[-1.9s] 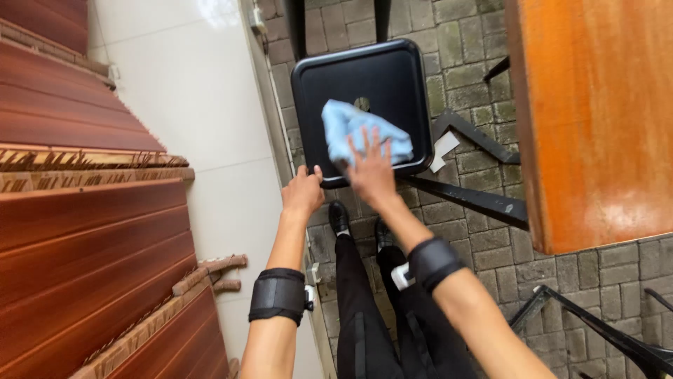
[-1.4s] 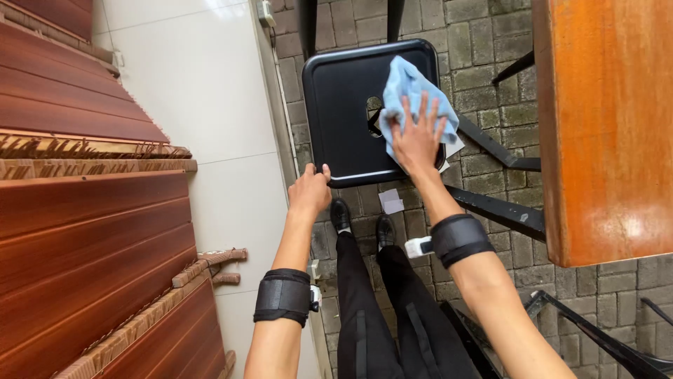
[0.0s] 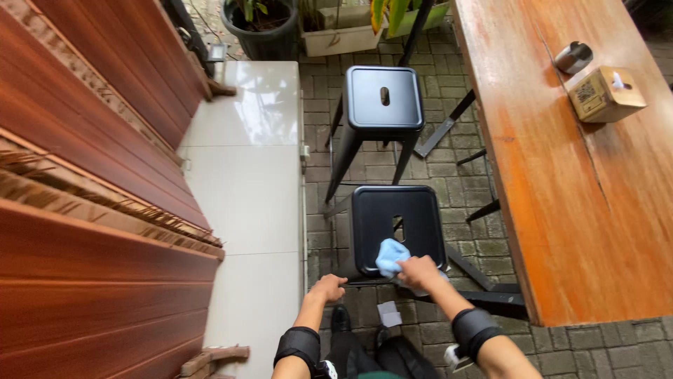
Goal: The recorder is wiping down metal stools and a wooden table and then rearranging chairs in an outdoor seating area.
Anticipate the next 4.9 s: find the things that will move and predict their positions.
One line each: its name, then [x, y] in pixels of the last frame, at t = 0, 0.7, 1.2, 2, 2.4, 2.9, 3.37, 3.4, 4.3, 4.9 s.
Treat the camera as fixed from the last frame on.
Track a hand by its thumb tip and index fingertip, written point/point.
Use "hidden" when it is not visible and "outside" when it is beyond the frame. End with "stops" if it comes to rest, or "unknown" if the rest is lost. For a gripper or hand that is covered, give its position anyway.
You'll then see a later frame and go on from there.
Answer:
light blue cloth: [392, 258] [417, 172] [390, 170] [391, 156] [367, 175] [370, 172] [378, 161] [376, 165] [385, 169] [377, 171]
left hand: [340, 295]/[346, 282] [270, 304]/[268, 290] [325, 256]/[321, 246] [352, 197]/[338, 181] [349, 200]/[338, 177] [353, 192]/[339, 175] [356, 197]/[342, 181] stops
right hand: [400, 276]/[400, 266] [418, 185]/[419, 180] [390, 186]/[391, 173] [388, 171]/[389, 157] [365, 192]/[360, 176] [367, 186]/[363, 169] [372, 178]/[371, 161] [369, 181]/[367, 163] [378, 184]/[377, 168] [370, 189]/[366, 172]

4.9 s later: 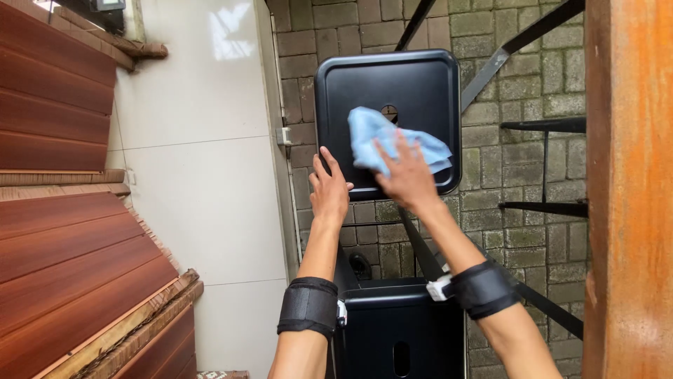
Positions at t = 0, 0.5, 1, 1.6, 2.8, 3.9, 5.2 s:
light blue cloth: [391, 143] [367, 125] [433, 89] [371, 119] [345, 140] [411, 106] [387, 86]
left hand: [348, 184]/[322, 148] [351, 196]/[327, 159] [346, 195]/[325, 158] [297, 174]/[292, 167] [313, 146]/[309, 137] [343, 157]/[306, 110] [352, 166]/[320, 117]
right hand: [373, 180]/[368, 142] [350, 160]/[350, 124] [410, 107]/[425, 72] [358, 142]/[354, 110] [335, 174]/[330, 138] [392, 125]/[402, 92] [365, 117]/[372, 78]

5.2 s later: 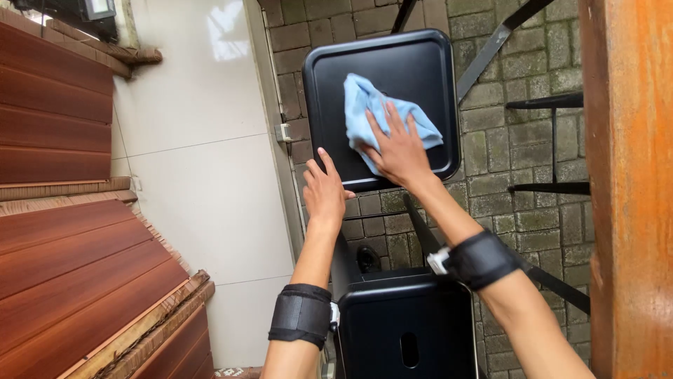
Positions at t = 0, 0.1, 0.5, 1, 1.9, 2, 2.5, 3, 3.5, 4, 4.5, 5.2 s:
light blue cloth: [384, 119] [409, 119] [420, 60] [305, 87] [362, 222] [384, 215] [426, 134] [401, 162] [374, 171] [383, 121] [415, 105] [410, 114]
left hand: [352, 197]/[317, 150] [352, 198]/[317, 151] [354, 203]/[320, 156] [341, 215]/[307, 168] [327, 219]/[302, 199] [334, 211]/[307, 188] [338, 202]/[313, 180] [340, 203]/[305, 171] [345, 206]/[310, 173] [347, 199]/[312, 165] [344, 201]/[312, 169] [342, 203]/[311, 171]
right hand: [362, 149]/[368, 111] [386, 142]/[397, 104] [386, 57]/[412, 29] [286, 115]/[289, 77] [367, 242]/[352, 225] [381, 238]/[375, 216] [416, 144]/[438, 116] [380, 184]/[387, 150] [362, 194]/[359, 157] [357, 142]/[368, 109] [393, 128]/[403, 92] [386, 138]/[400, 102]

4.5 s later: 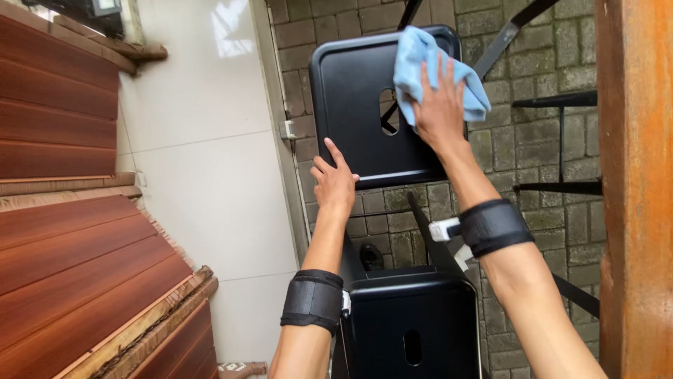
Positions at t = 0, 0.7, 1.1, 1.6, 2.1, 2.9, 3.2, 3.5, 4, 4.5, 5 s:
light blue cloth: [435, 76] [430, 86] [394, 138] [383, 134] [441, 109] [389, 167] [432, 152] [432, 69] [375, 64] [323, 121] [347, 177]
left hand: [357, 176]/[326, 141] [354, 178]/[325, 143] [355, 181]/[324, 145] [357, 186]/[328, 149] [359, 189]/[328, 153] [355, 197]/[323, 161] [354, 193]/[324, 160] [356, 193]/[324, 159] [356, 195]/[324, 160] [354, 214]/[309, 181] [313, 214]/[288, 195]
right hand: [411, 101]/[424, 62] [403, 111]/[420, 73] [399, 169]/[382, 135] [385, 163]/[372, 127] [421, 141]/[429, 98] [379, 198]/[377, 157] [412, 174]/[419, 139] [415, 87]/[430, 51] [339, 64]/[349, 33] [314, 156]/[298, 126] [329, 210]/[324, 187]

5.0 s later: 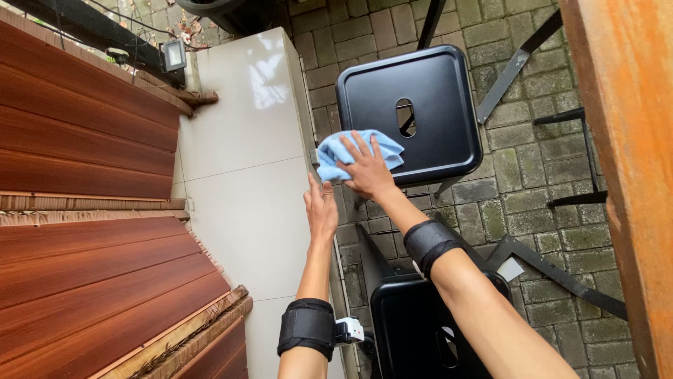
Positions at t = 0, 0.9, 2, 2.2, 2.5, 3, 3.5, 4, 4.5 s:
light blue cloth: [355, 154] [441, 175] [428, 106] [399, 147] [435, 125] [383, 156] [404, 117] [412, 139] [377, 134]
left hand: [328, 183]/[308, 174] [383, 190]/[356, 162] [388, 201]/[358, 169] [389, 203]/[358, 171] [387, 204]/[358, 174] [383, 209]/[352, 178] [386, 212]/[360, 182] [385, 216]/[359, 185] [388, 218]/[362, 187]
right hand: [343, 183]/[337, 164] [431, 190]/[438, 170] [407, 124]/[416, 97] [390, 177]/[385, 143] [417, 144]/[424, 115] [380, 181]/[371, 150] [389, 140]/[392, 114] [407, 166]/[406, 136] [373, 163]/[369, 134]

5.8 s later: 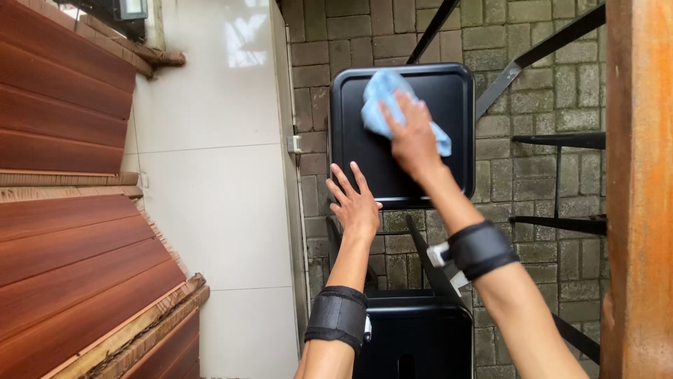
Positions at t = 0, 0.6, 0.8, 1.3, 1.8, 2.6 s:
light blue cloth: [400, 112] [438, 91] [410, 132] [438, 23] [325, 6] [330, 153]
left hand: [378, 205]/[351, 163] [370, 197]/[341, 157] [371, 194]/[338, 153] [362, 176]/[326, 135] [357, 166]/[314, 124] [334, 240]/[308, 207]
right hand: [400, 130]/[382, 102] [436, 112]/[422, 77] [411, 158]/[389, 130] [430, 48]/[424, 4] [285, 20]/outside [309, 183]/[297, 163]

